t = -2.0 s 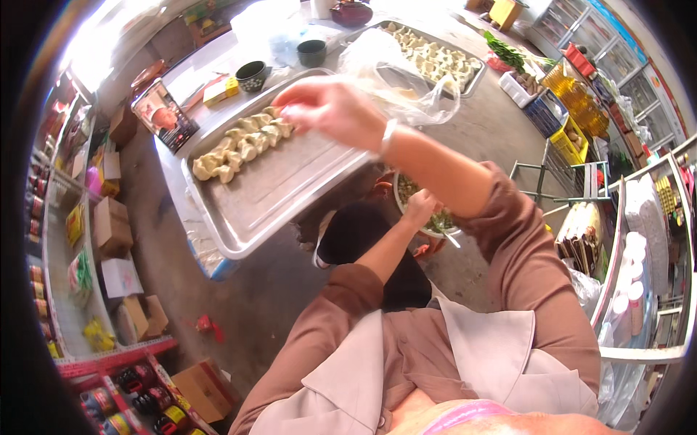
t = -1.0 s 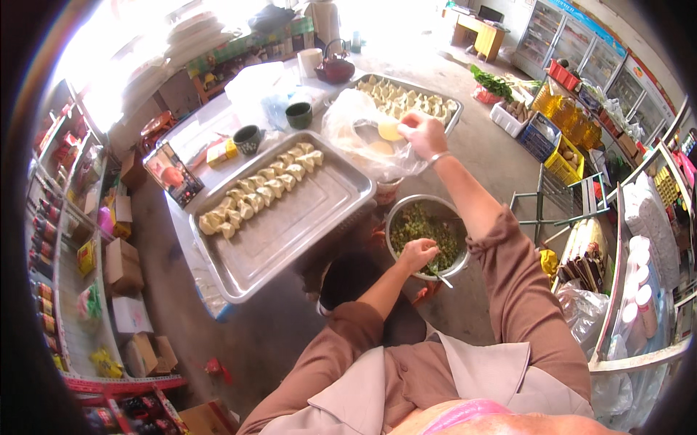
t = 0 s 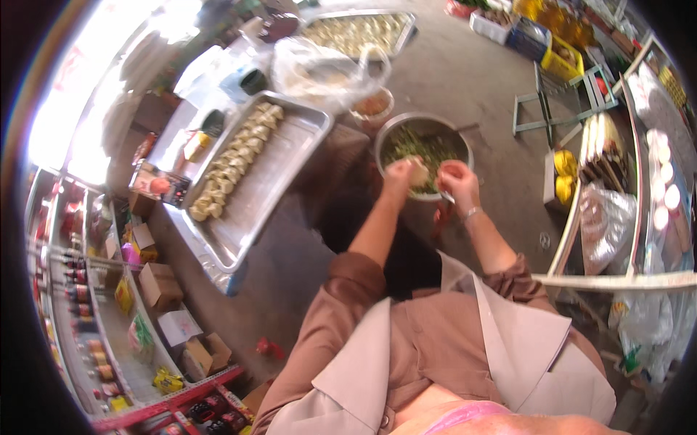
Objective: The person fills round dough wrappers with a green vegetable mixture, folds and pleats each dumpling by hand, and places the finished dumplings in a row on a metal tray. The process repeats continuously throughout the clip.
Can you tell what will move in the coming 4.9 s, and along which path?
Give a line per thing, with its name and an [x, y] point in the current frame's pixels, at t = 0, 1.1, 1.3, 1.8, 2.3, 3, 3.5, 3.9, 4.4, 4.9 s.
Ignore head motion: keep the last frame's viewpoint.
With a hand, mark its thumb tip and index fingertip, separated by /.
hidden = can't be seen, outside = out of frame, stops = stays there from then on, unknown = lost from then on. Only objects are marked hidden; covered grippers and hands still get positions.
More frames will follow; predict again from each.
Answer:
round dough wrapper / dumpling: [417, 173] [399, 167] [400, 168] [400, 167] [399, 170] [415, 171] [411, 165] [415, 165] [422, 169] [425, 172]
metal spoon: [443, 191] [452, 159] [445, 172] [435, 184] [452, 175] [424, 176] [453, 169] [443, 190] stops
left hand: [412, 161]/[419, 160] [389, 156]/[397, 157] [390, 156]/[398, 158] [389, 157]/[397, 158] [397, 167]/[400, 162] [416, 164]/[419, 166] [412, 160]/[413, 157] [405, 153]/[413, 154] [412, 158]/[424, 160] [418, 159]/[428, 163]
right hand: [442, 174]/[442, 166] [456, 170]/[455, 165] [446, 180]/[445, 175] [444, 187]/[441, 186] [463, 170]/[455, 169] [429, 187]/[426, 176] [467, 168]/[461, 167] [443, 183]/[446, 177] [431, 173]/[435, 172] [436, 164]/[435, 161]

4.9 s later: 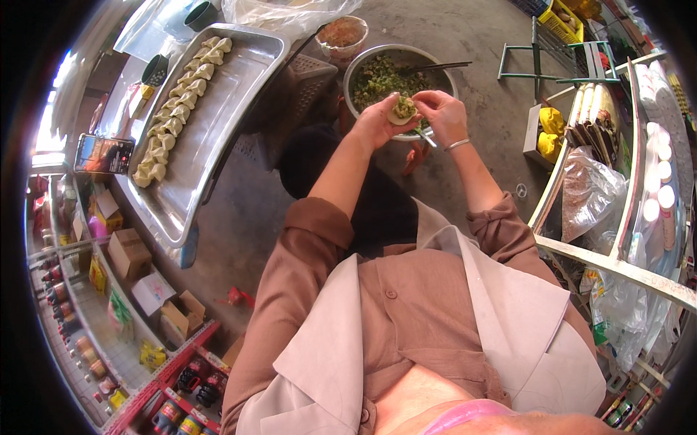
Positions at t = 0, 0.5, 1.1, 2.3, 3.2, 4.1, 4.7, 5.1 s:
round dough wrapper / dumpling: [403, 110] [400, 111] [398, 106] hidden [424, 100] [412, 98] stops
left hand: [394, 95]/[406, 100] [395, 96]/[404, 100] [389, 95]/[402, 97] [422, 119]/[424, 100] [427, 108]/[433, 104] [401, 93]/[412, 84] [408, 100]/[419, 93] [409, 98]/[419, 91]
right hand: [416, 102]/[416, 98] [412, 104]/[410, 100] [409, 119]/[406, 111] [419, 105]/[419, 98] [428, 94]/[428, 82] [434, 90]/[427, 99] [428, 93]/[424, 98] [424, 95]/[423, 97]

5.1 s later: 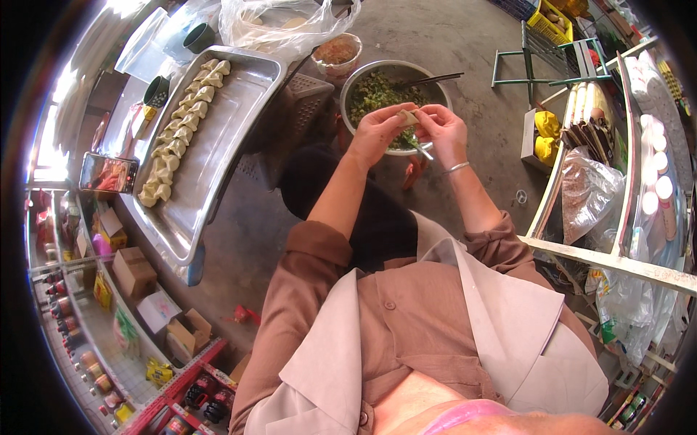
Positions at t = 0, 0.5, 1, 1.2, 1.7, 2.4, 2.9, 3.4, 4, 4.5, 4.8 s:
round dough wrapper / dumpling: [408, 117] [409, 117] [413, 122] [411, 123] [410, 124] [414, 117] [415, 123] [418, 128] [415, 126] [408, 126] [405, 126]
left hand: [404, 113]/[413, 106] [406, 115]/[413, 109] [408, 121]/[414, 111] [407, 120]/[411, 112] [408, 120]/[409, 118] [419, 130]/[406, 98] [399, 113]/[407, 114] [404, 120]/[409, 118] [402, 117]/[406, 115] [418, 132]/[411, 97] [416, 126]/[416, 110]

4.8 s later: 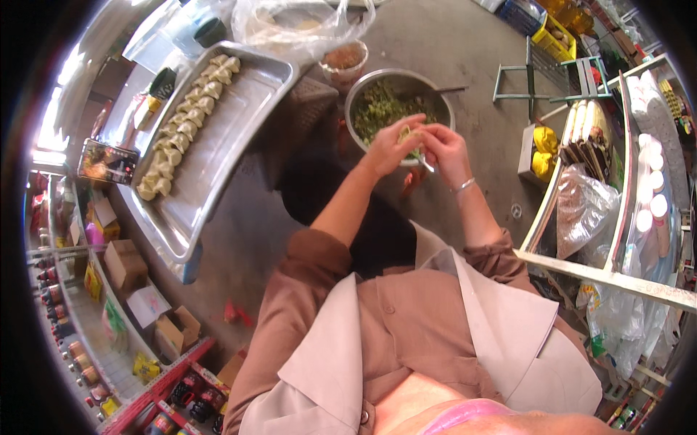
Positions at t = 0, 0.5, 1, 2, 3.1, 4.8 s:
round dough wrapper / dumpling: [408, 136] hidden hidden [171, 173] [157, 199] [157, 199]
left hand: [419, 137]/[419, 121] [410, 131]/[407, 142] [412, 138]/[410, 130] [375, 93]/[394, 96] [403, 118]/[407, 120] [379, 102]/[415, 112]
right hand: [423, 133]/[417, 132] [416, 132]/[414, 138] [414, 134]/[414, 140] [172, 160]/[181, 159] [228, 53]/[224, 52] [410, 107]/[408, 107]

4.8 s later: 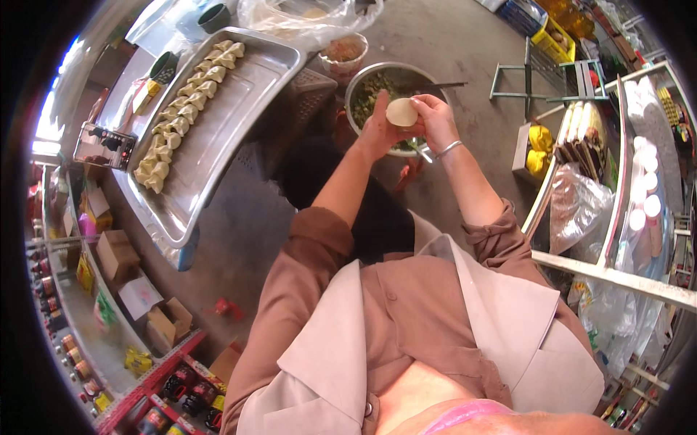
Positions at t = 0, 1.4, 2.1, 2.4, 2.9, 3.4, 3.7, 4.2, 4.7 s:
round dough wrapper / dumpling: [402, 112] [375, 119] [379, 121] [390, 120] [389, 121] [389, 118] [392, 119] [403, 125] [403, 124]
metal spoon: [421, 153] [418, 134] [435, 128] [428, 125] [418, 125] [424, 137] [422, 146] stops
left hand: [380, 92]/[415, 104] [373, 109]/[372, 109] [380, 119]/[381, 112] [391, 124]/[396, 113] [390, 112]/[391, 112] [389, 110]/[389, 110] [382, 101]/[391, 107] [397, 114]/[404, 115] [393, 115]/[401, 114]
right hand: [411, 99]/[409, 99] [415, 142]/[415, 140] [446, 126]/[438, 123] [437, 128]/[431, 123] [426, 135]/[421, 126] [433, 134]/[426, 134] [418, 144]/[421, 143] [412, 115]/[409, 110] [416, 115]/[414, 111]

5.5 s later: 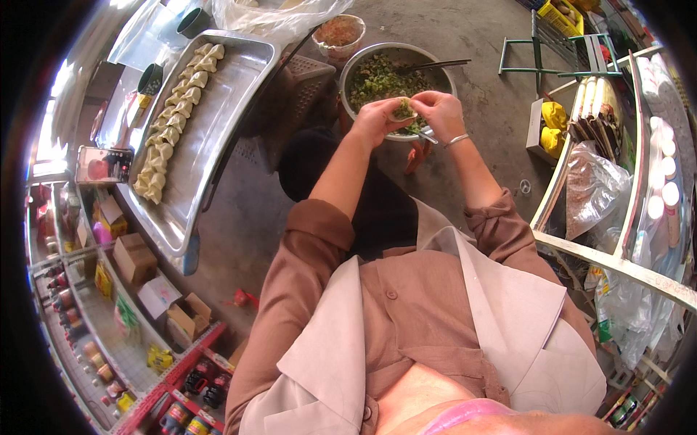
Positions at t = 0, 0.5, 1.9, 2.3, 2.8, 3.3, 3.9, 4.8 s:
round dough wrapper / dumpling: [403, 110] [401, 107] hidden [398, 105] [404, 104] [405, 102] [414, 103] [409, 96]
left hand: [397, 99]/[405, 100] [392, 97]/[401, 98] [394, 97]/[404, 97] [395, 95]/[406, 97] [399, 94]/[409, 92] [399, 91]/[410, 91] [407, 98]/[416, 92] [398, 93]/[408, 86]
right hand: [413, 102]/[413, 99] [420, 104]/[414, 95] [404, 111]/[400, 102] [408, 104]/[408, 96] [413, 103]/[412, 95] [411, 96]/[412, 82] [419, 90]/[422, 75] [420, 91]/[420, 93]

